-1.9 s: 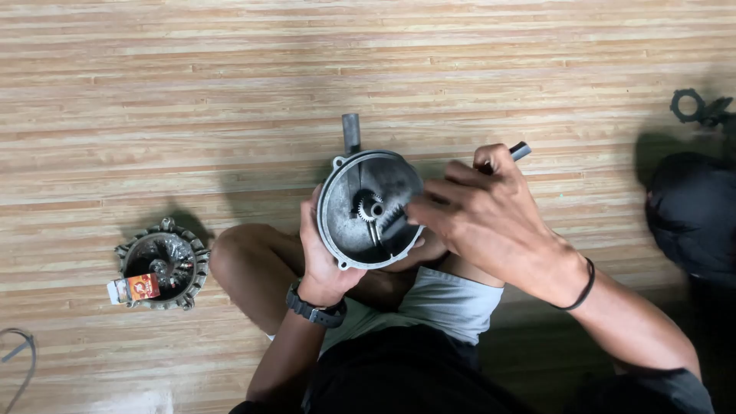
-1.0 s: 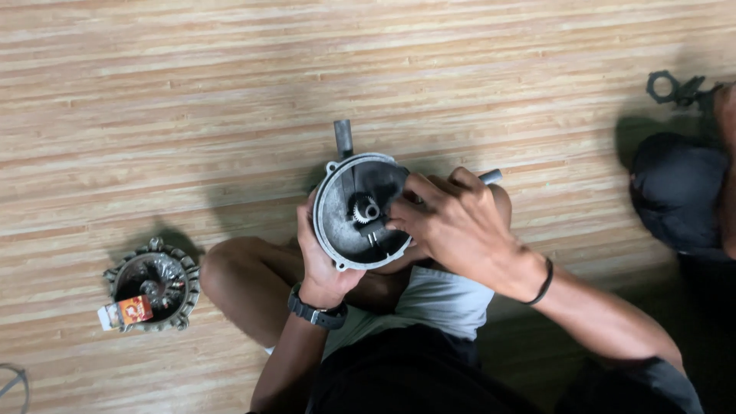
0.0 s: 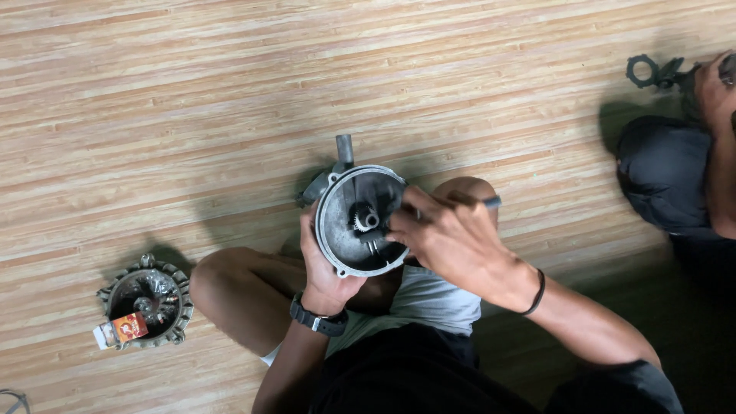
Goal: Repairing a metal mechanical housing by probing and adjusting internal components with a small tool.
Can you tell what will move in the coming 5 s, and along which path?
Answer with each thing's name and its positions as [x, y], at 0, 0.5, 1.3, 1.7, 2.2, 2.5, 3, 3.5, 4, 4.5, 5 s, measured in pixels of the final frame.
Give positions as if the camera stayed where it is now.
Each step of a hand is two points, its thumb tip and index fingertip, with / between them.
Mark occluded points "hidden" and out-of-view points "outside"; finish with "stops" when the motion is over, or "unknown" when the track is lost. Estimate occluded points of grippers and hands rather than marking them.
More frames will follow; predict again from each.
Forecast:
small dark gray brush: [430, 216] [433, 224] [441, 250] [438, 237] [434, 241] [434, 244] [437, 240] [466, 221] [432, 206] [424, 207] [417, 208]
left hand: [311, 202]/[345, 192] [313, 207]/[346, 198] [316, 209]/[351, 202] [317, 215]/[348, 208] [310, 211]/[340, 205] [310, 210]/[341, 202] [316, 205]/[348, 196] [312, 207]/[347, 194] [310, 216]/[339, 199] [300, 228]/[331, 206] [311, 224]/[345, 209]
right hand: [386, 231]/[400, 232] [390, 240]/[406, 243] [402, 261]/[418, 264] [397, 249]/[411, 248] [399, 257]/[414, 256] [398, 259]/[411, 256] [402, 253]/[410, 251] [424, 231]/[433, 226] [420, 212]/[416, 209] [383, 208]/[396, 208] [379, 207]/[387, 215]

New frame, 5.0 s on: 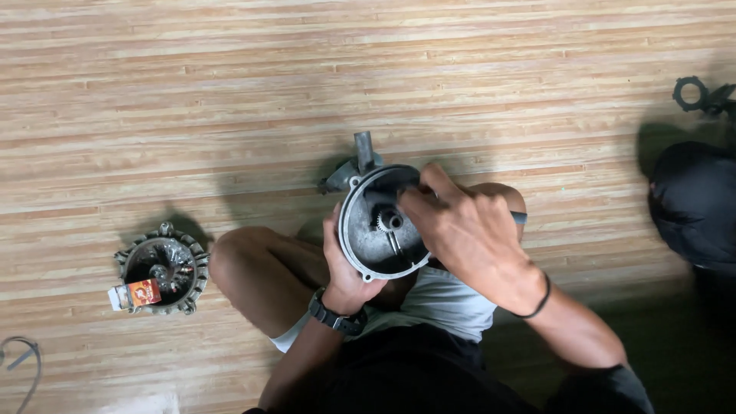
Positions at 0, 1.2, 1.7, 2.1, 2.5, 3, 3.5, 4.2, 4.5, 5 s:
round gray metal gear housing: [388, 221] [379, 224] [377, 217] [370, 220] [365, 222] [373, 250] [379, 263] [373, 265] [370, 256] [364, 251]
small dark gray brush: [451, 204] [486, 221] [471, 192] [463, 198] [464, 205] [445, 217] [458, 200] [448, 216] stops
left hand: [336, 207]/[371, 196] [364, 231]/[373, 186] [404, 239]/[380, 181] [399, 244]/[372, 187] [396, 247]/[370, 191] [361, 255]/[379, 211] [343, 254]/[384, 217] [346, 263]/[380, 223] [349, 263]/[376, 223] [372, 270]/[360, 207]
right hand: [411, 198]/[418, 208] [454, 219]/[454, 214] [435, 184]/[439, 190] [425, 193]/[429, 196] [429, 197]/[437, 199] [408, 220]/[418, 232] [420, 201]/[431, 212] [414, 215]/[428, 221] [413, 204]/[421, 203] [413, 216]/[415, 211]

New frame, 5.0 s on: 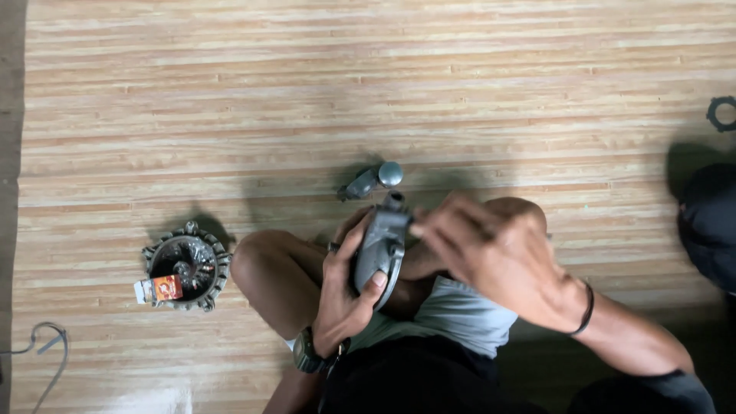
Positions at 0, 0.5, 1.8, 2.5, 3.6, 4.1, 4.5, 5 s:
round gray metal gear housing: [381, 255] [373, 247] [388, 228] [385, 232] [377, 238] [380, 242] [383, 242] [386, 251]
small dark gray brush: [462, 225] [457, 232] [470, 198] [486, 186] [432, 196] [430, 186] [428, 187] [417, 212]
left hand: [388, 274]/[380, 212] [395, 271]/[370, 211] [304, 272]/[277, 197] [323, 230]/[369, 214] [395, 277]/[382, 196] [400, 277]/[385, 199] [398, 277]/[381, 201] [401, 283]/[386, 202]
right hand: [432, 224]/[434, 219] [428, 229]/[435, 231] [453, 204]/[441, 198] [489, 203]/[467, 167] [370, 214]/[403, 232] [373, 206]/[403, 221] [375, 205]/[402, 218] [366, 238]/[405, 249]

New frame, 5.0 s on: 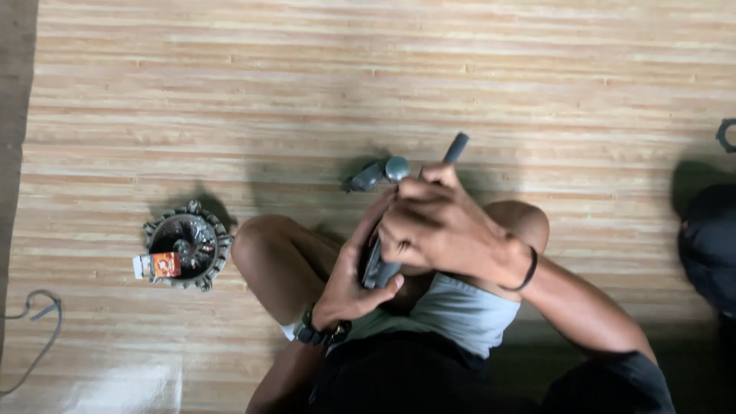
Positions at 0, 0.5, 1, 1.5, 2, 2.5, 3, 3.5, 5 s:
round gray metal gear housing: [389, 244] [391, 244] [388, 244] [386, 234] [397, 228] [397, 226] [399, 228] [398, 230] [371, 214]
small dark gray brush: [423, 206] [465, 153] [484, 147] [456, 172] [457, 165] [440, 172] [432, 171] [416, 197] [464, 240]
left hand: [402, 277]/[392, 194] [405, 290]/[396, 202] [397, 295]/[387, 204] [376, 285]/[376, 185] [334, 227]/[383, 207] [347, 204]/[382, 199] [351, 208]/[384, 208] [349, 212]/[382, 209] [312, 219]/[349, 189]
right hand: [370, 229]/[409, 242] [414, 158]/[452, 185] [428, 147]/[466, 177] [405, 175]/[431, 199] [397, 169]/[426, 193] [388, 185]/[413, 203] [376, 197]/[396, 206] [364, 218]/[393, 224] [415, 235]/[432, 254]

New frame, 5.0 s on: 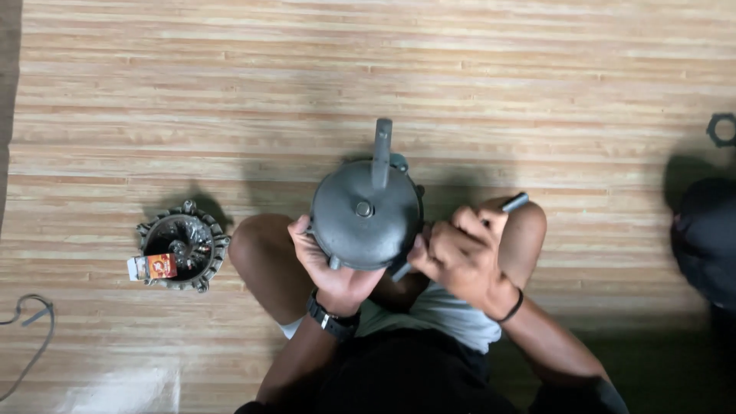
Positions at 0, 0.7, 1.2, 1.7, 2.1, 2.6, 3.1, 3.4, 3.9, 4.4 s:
round gray metal gear housing: [366, 215] [352, 216] [346, 223] [319, 249] [265, 300] [249, 322] [249, 318] [248, 316] [260, 306] [267, 293]
small dark gray brush: [460, 237] [468, 222] [459, 209] [394, 209] [335, 269] [313, 272] [317, 283] [317, 260] [328, 254] [344, 254]
left hand: [307, 221]/[343, 190] [292, 227]/[328, 192] [285, 242]/[318, 208] [254, 274]/[293, 223] [207, 354]/[216, 277] [196, 388]/[209, 315] [202, 387]/[210, 317] [198, 391]/[201, 300] [206, 372]/[213, 288] [212, 352]/[212, 283]
right hand: [412, 233]/[429, 253] [416, 219]/[440, 238] [406, 208]/[437, 233] [338, 231]/[373, 243] [292, 300]/[319, 311] [273, 310]/[300, 318] [276, 314]/[304, 325] [273, 299]/[311, 307] [289, 283]/[327, 298] [300, 282]/[338, 296]

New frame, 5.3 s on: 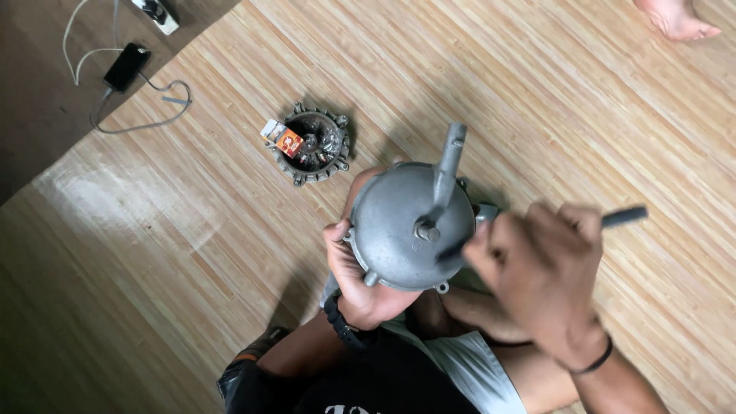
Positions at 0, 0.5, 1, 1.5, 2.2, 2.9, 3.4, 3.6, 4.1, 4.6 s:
round gray metal gear housing: [413, 225] [417, 229] [421, 231] [448, 240] [511, 270] [516, 273] [508, 275] [504, 272] [496, 276] [489, 277]
small dark gray brush: [541, 233] [553, 243] [557, 243] [571, 274] [596, 347] [624, 369] [612, 374] [634, 375] [638, 369] [640, 368]
left hand: [343, 225]/[403, 192] [345, 227]/[414, 188] [351, 227]/[418, 198] [386, 223]/[443, 204] [463, 234]/[513, 241] [474, 235]/[517, 235] [462, 234]/[509, 236] [457, 235]/[503, 236] [453, 237]/[496, 237] [444, 236]/[488, 240]
right hand: [470, 219]/[494, 252] [488, 223]/[509, 261] [503, 221]/[517, 259] [504, 247]/[519, 281] [553, 303]/[554, 339] [595, 331]/[587, 334] [577, 334]/[563, 380] [604, 330]/[591, 368] [587, 322]/[582, 355] [589, 328]/[582, 368]

